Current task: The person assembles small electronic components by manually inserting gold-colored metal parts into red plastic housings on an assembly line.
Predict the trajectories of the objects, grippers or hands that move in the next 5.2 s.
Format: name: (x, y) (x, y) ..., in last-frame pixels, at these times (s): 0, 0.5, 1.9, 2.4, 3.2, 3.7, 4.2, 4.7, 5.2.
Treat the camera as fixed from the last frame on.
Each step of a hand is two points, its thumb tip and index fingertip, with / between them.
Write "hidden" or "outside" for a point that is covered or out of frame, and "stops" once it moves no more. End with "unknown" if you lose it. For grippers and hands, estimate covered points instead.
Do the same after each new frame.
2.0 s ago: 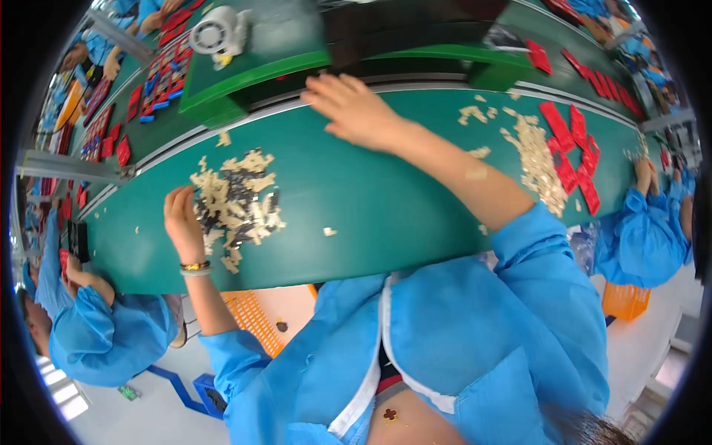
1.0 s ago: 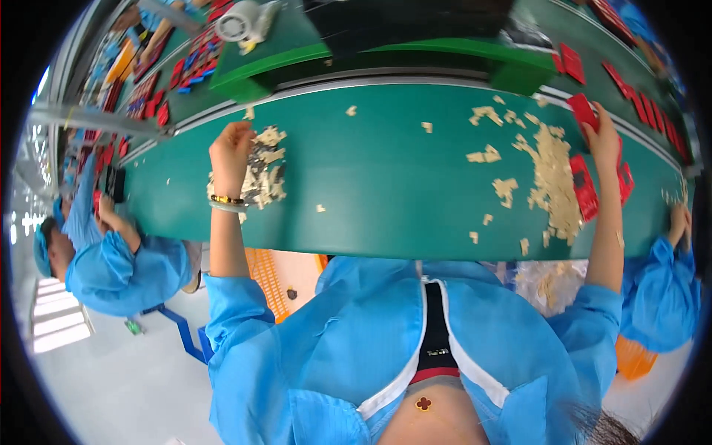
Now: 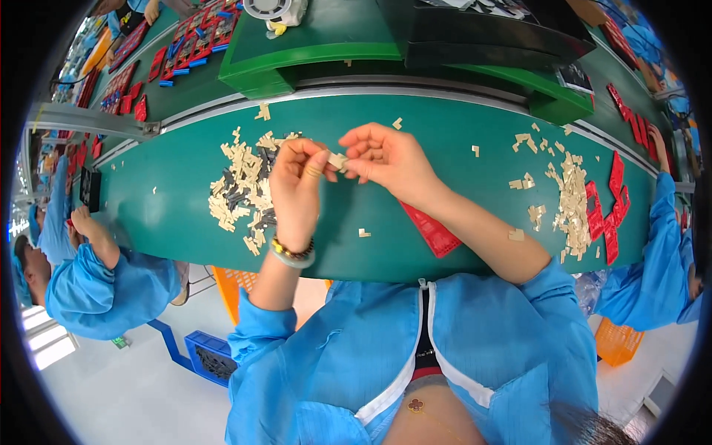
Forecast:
red plastic housing: (429, 225) (429, 225) (429, 225) (434, 217) (428, 224) (429, 225) (431, 226) (436, 224) (391, 116)
small black adhesive part with gold backing: (337, 161) (396, 164) hidden (426, 164) (416, 188) (426, 190) hidden hidden hidden
left hand: (325, 151)/(320, 148) (387, 163)/(399, 165) (406, 202)/(416, 189) (425, 246)/(433, 215) (427, 233)/(423, 202) (425, 235)/(422, 207) (430, 218)/(430, 187) (440, 209)/(440, 184) (327, 184)/(314, 150)
right hand: (349, 164)/(340, 149) (405, 166)/(401, 157) (465, 216)/(469, 207) (435, 164)/(437, 162) (424, 185)/(424, 186) (432, 197)/(435, 189) (440, 267)/(439, 242) (447, 261)/(445, 250) (406, 158)/(400, 148)

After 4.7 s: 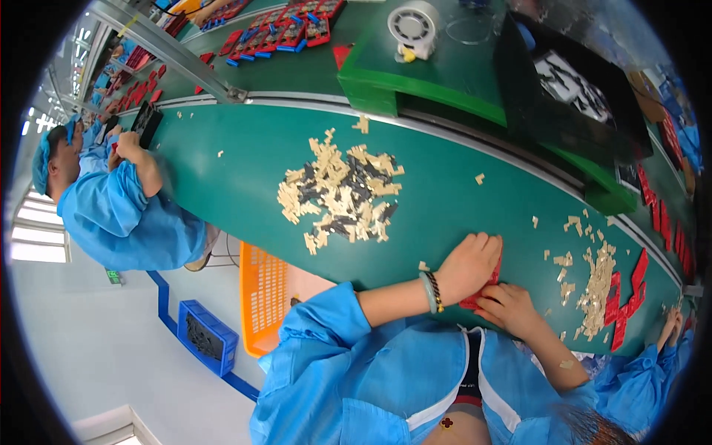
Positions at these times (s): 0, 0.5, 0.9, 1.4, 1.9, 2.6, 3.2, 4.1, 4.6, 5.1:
red plastic housing: (481, 278) (472, 171) hidden hidden hidden hidden hidden hidden hidden hidden
red plastic housing with window: (612, 299) (612, 299) (612, 299) (637, 294) (489, 258) (493, 259) (493, 259) (493, 259) (488, 257) (484, 257)
small black adhesive part with gold backing: hidden hidden hidden (361, 153) (409, 194) (457, 216) (484, 257) (549, 245) (488, 218) (479, 222)
left hand: (489, 266)/(495, 244) (402, 213)/(403, 179) (328, 180)/(328, 172) (359, 156)/(359, 152) (398, 190)/(399, 185) (410, 222)/(413, 203) (479, 261)/(481, 250) (457, 227)/(470, 212) (476, 264)/(483, 236) (476, 273)/(479, 243)
right hand: (480, 314)/(481, 304) (473, 212)/(471, 203) (564, 247)/(563, 233) (640, 301)/(645, 296) (485, 241)/(489, 226) (474, 208)/(471, 206) (492, 263)/(491, 258) (537, 259)/(543, 247) (494, 219)/(498, 219) (484, 217)/(487, 219)

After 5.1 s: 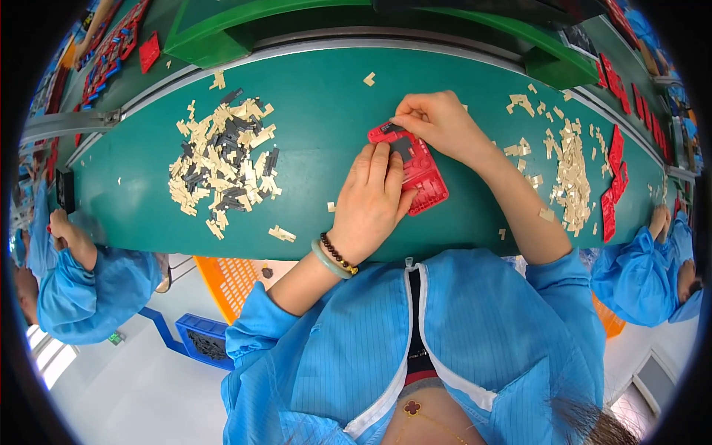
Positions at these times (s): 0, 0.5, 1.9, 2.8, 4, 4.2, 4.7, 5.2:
red plastic housing with window: (409, 168) (409, 169) (307, 18) hidden hidden hidden hidden hidden
red plastic housing: (609, 218) (609, 218) (609, 218) (483, 166) (402, 185) stops
small black adhesive part with gold backing: (281, 234) (281, 234) (276, 232) (349, 162) (397, 185) (433, 200) (419, 209) (403, 178)
left hand: (408, 189)/(397, 154) (408, 189)/(398, 154) (292, 256)/(266, 224) (341, 169)/(341, 149) (390, 193)/(399, 188) (413, 235)/(418, 227) (400, 222)/(409, 207) (346, 160)/(349, 133)
right hand: (394, 120)/(401, 121) (395, 125)/(400, 123) (333, 43)/(334, 39) (486, 226)/(485, 212) (405, 189)/(404, 175) (433, 202)/(429, 192) (420, 216)/(427, 202) (397, 170)/(403, 161)

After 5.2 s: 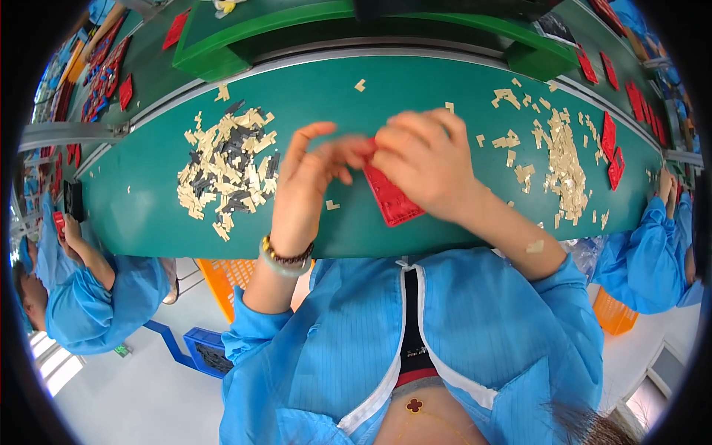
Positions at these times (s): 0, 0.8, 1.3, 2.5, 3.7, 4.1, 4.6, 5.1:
red plastic housing: (392, 187) (392, 181) (401, 176) (128, 90) hidden hidden hidden hidden
red plastic housing with window: hidden hidden hidden hidden (351, 159) (404, 185) (385, 179) (385, 182)
small black adhesive part with gold backing: (393, 174) (377, 145) hidden hidden hidden hidden hidden hidden
small black adhesive part with gold backing: hidden hidden hidden hidden hidden (268, 122) (262, 125) (341, 125)
left hand: (338, 158)/(340, 134) (392, 196)/(381, 165) (386, 177)/(387, 147) (166, 127)/(148, 103) (347, 208)/(346, 182) (271, 146)/(269, 139) (250, 133)/(250, 126) (324, 134)/(329, 129)
right hand: (386, 164)/(391, 155) (379, 138)/(384, 141) (405, 159)/(410, 147) (612, 137)/(612, 129) (513, 151)/(512, 121) (414, 210)/(392, 181) (395, 201)/(375, 175) (356, 120)/(348, 99)

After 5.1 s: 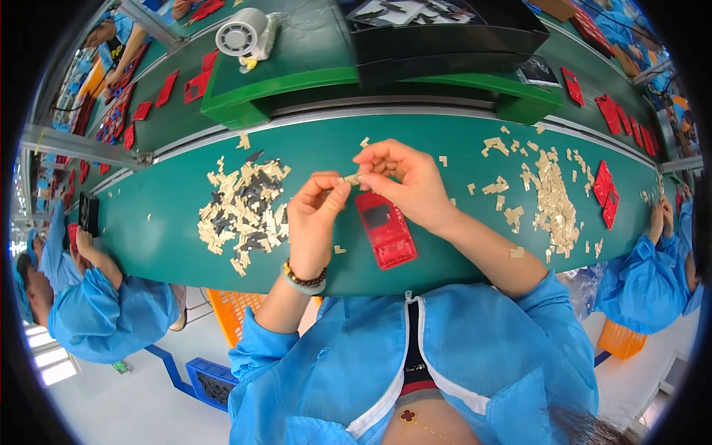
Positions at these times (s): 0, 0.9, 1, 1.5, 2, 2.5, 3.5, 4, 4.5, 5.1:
small black adhesive part with gold backing: (352, 179) (406, 213) (406, 209) (396, 189) (386, 172) (380, 195) (384, 192) hidden hidden hidden
left hand: (337, 186)/(342, 182) (395, 212)/(399, 202) (391, 214)/(395, 201) (360, 201)/(361, 192) (336, 200)/(329, 177) (395, 239)/(386, 210) (392, 236)/(386, 207) (375, 237)/(372, 212) (389, 205)/(388, 181) (380, 215)/(375, 189)
right hand: (364, 176)/(357, 157) (442, 183)/(447, 171) (416, 206)/(422, 190) (437, 229)/(438, 219) (387, 187)/(394, 175) (385, 189)/(389, 193) (387, 186)/(390, 189) (377, 210)/(379, 203) (399, 252)/(397, 234) (389, 252)/(391, 235)

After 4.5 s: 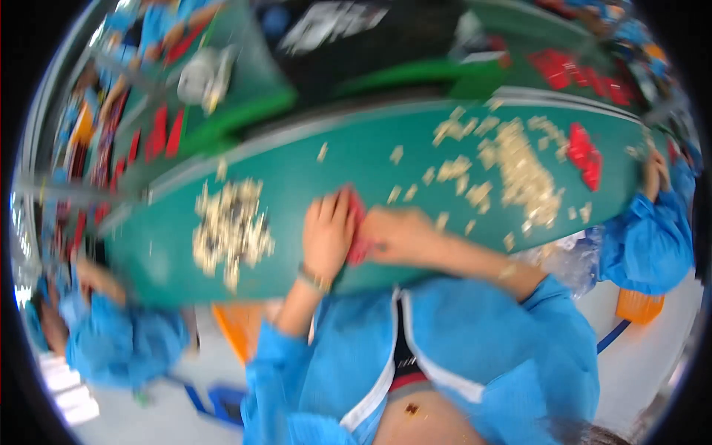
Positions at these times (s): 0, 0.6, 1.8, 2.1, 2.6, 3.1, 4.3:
red plastic housing with window: (356, 226) (347, 232) (135, 172) (137, 181) hidden hidden hidden
red plastic housing: hidden hidden hidden hidden hidden (133, 165) (350, 229)
left hand: (351, 214)/(346, 192) (345, 224)/(336, 201) (140, 176)/(133, 170) (146, 191)/(139, 193) (157, 181)/(148, 170) (143, 170)/(138, 176) (237, 211)/(230, 210)
right hand: (366, 255)/(362, 238) (361, 257)/(360, 241) (627, 70)/(649, 66) (621, 80)/(636, 72) (616, 81)/(633, 58) (585, 45)/(580, 26) (384, 242)/(359, 228)

